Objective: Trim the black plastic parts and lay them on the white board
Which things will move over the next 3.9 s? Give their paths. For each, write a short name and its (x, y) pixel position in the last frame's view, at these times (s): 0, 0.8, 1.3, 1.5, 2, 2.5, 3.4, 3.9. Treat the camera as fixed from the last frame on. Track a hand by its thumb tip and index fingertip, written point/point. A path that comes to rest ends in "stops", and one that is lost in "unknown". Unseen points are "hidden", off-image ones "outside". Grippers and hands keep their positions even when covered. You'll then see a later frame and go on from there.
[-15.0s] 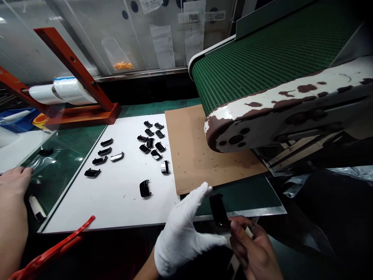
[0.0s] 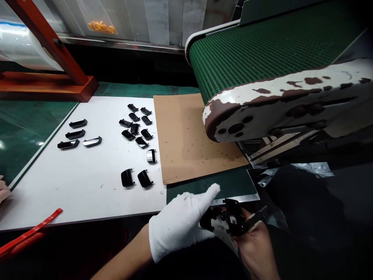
utility knife: (255, 219) (269, 222) (279, 225) (282, 226) (302, 237) (273, 216) (262, 216) (249, 223)
black plastic part: (207, 219) (232, 232) (233, 234) (228, 226) (196, 176) (190, 163) stops
black plastic part: (235, 217) (262, 224) (262, 226) (258, 225) (268, 217) (233, 215) (218, 211) (234, 232)
black plastic sprue: (221, 215) (245, 223) (244, 224) (239, 225) (255, 233) (250, 222) (232, 211) hidden
left hand: (212, 233)/(220, 185) (243, 251)/(234, 199) (258, 259)/(244, 206) (242, 242)/(243, 213) (198, 184)/(204, 165) unknown

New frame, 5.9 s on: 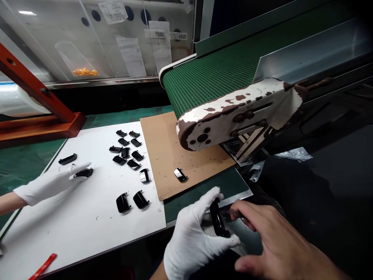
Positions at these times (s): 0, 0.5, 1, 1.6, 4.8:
black plastic part: (181, 175) (181, 175) (181, 175) (181, 175) (185, 184)
black plastic part: (218, 219) (225, 230) (226, 230) (225, 225) (122, 180)
left hand: (241, 244)/(220, 189) (246, 256)/(227, 195) (244, 253)/(230, 197) (244, 251)/(224, 194) (189, 192)/(185, 167)
right hand: (235, 269)/(233, 227) (222, 266)/(225, 218) (230, 263)/(230, 222) (232, 262)/(234, 227) unknown

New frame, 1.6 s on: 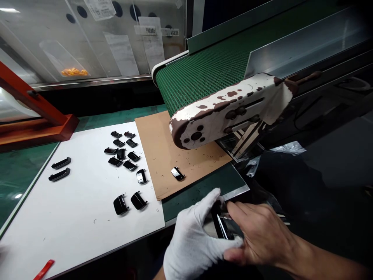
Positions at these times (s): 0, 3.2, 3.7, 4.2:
utility knife: (228, 216) hidden hidden (238, 213)
black plastic part: (177, 173) (181, 182) (194, 192) (205, 199)
black plastic part: (221, 222) (118, 183) stops
left hand: (240, 245)/(220, 191) (186, 190)/(181, 166) (207, 208)/(189, 173) (215, 212)/(201, 182)

